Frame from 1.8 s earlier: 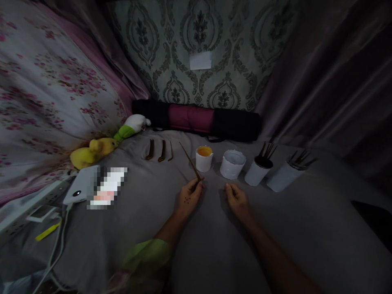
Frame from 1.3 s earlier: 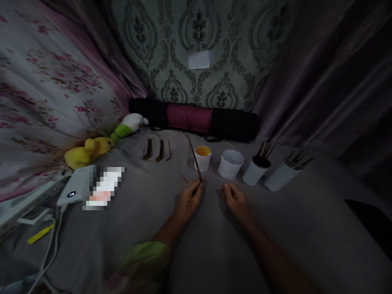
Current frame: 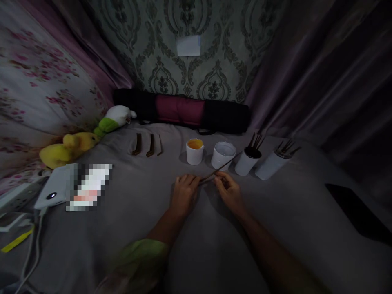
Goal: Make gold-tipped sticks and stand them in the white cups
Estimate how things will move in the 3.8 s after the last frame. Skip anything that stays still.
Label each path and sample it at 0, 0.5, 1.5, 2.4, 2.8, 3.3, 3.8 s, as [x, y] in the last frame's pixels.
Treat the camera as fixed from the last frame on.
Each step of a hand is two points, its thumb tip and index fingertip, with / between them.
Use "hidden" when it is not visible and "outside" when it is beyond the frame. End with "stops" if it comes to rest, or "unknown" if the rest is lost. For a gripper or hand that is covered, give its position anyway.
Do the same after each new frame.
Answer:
thin gold-tipped stick: [217, 171] [223, 173] stops
left hand: [197, 186]/[203, 178] [199, 187]/[204, 179] [199, 180]/[203, 178] [205, 182]/[207, 184] [207, 186]/[210, 186] stops
right hand: [216, 179]/[215, 175] [219, 176]/[216, 174] [224, 175]/[219, 174] [222, 176]/[219, 176] [223, 176]/[219, 176] [227, 174]/[221, 173] [240, 168]/[232, 167]

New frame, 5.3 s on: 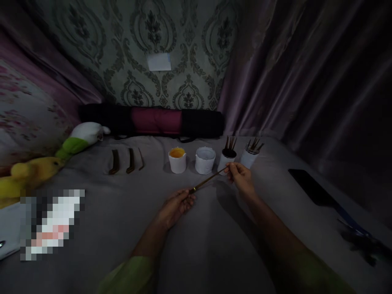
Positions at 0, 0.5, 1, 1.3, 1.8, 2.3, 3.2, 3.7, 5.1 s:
thin gold-tipped stick: [210, 178] [235, 158] [247, 142] [255, 132] [247, 135] [240, 140] [234, 146] [232, 147] hidden
left hand: [191, 191]/[194, 190] [185, 189]/[189, 186] [183, 189]/[187, 185] stops
right hand: [232, 162]/[227, 166] [261, 142]/[256, 147] unknown

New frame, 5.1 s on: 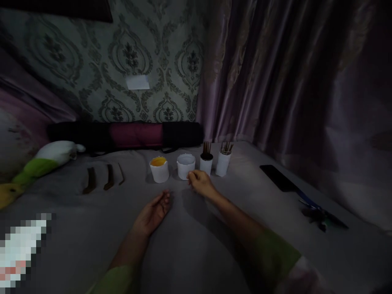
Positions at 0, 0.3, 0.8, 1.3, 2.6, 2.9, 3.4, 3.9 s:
left hand: [163, 196]/[167, 191] [163, 196]/[167, 192] [164, 195]/[167, 193] [165, 193]/[166, 191] [124, 182]/[126, 183] [124, 181]/[124, 181] [122, 180]/[121, 180] [124, 181]/[122, 183]
right hand: [190, 173]/[187, 179] [183, 178]/[180, 187] [183, 181]/[180, 189] stops

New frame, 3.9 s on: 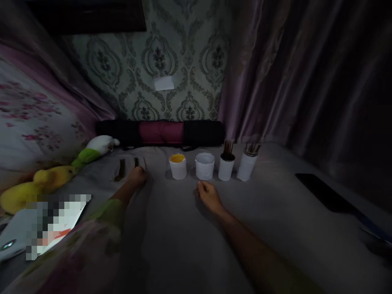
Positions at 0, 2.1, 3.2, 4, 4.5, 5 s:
thin gold-tipped stick: [146, 166] [146, 168] [155, 176] [156, 180] [157, 173] [169, 168]
left hand: [147, 174]/[145, 176] [154, 172]/[153, 171] [165, 179]/[166, 176] [171, 184]/[173, 181] [172, 186]/[175, 182] [177, 191]/[181, 184]

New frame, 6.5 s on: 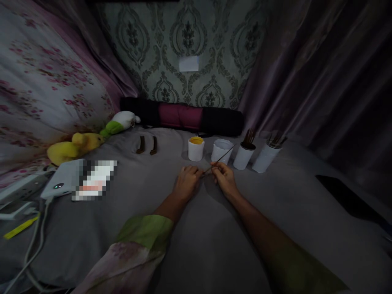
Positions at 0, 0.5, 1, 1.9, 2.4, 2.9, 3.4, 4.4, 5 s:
thin gold-tipped stick: [219, 159] [220, 163] [222, 164] [227, 158] [225, 161] [225, 162] [225, 164] [252, 156] [281, 128]
left hand: [199, 177]/[205, 173] [199, 177]/[204, 175] [198, 170]/[200, 169] [209, 179]/[213, 177] [212, 185]/[215, 180] [211, 185]/[214, 181] [210, 185]/[213, 181] [200, 173]/[203, 171] [197, 171]/[200, 169]
right hand: [214, 168]/[211, 164] [214, 165]/[211, 166] [218, 164]/[214, 165] [219, 164]/[218, 166] [219, 165]/[218, 168] [234, 147]/[232, 149] [241, 143]/[239, 148] [276, 139]/[274, 144] [311, 101]/[304, 109]

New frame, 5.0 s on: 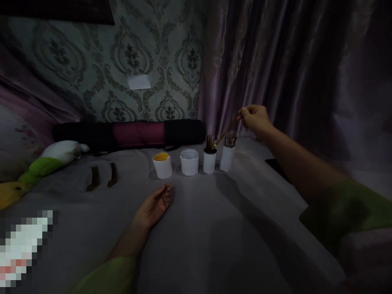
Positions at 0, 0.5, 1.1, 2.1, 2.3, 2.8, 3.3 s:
thin gold-tipped stick: [228, 131] [218, 135] [212, 144] [211, 146] [212, 145] [213, 146] hidden
right hand: [240, 107]/[238, 113] [222, 118]/[219, 122] [215, 130]/[213, 135] [213, 135]/[212, 136] [215, 131]/[214, 133] [216, 133]/[214, 138] [182, 169]/[181, 177]

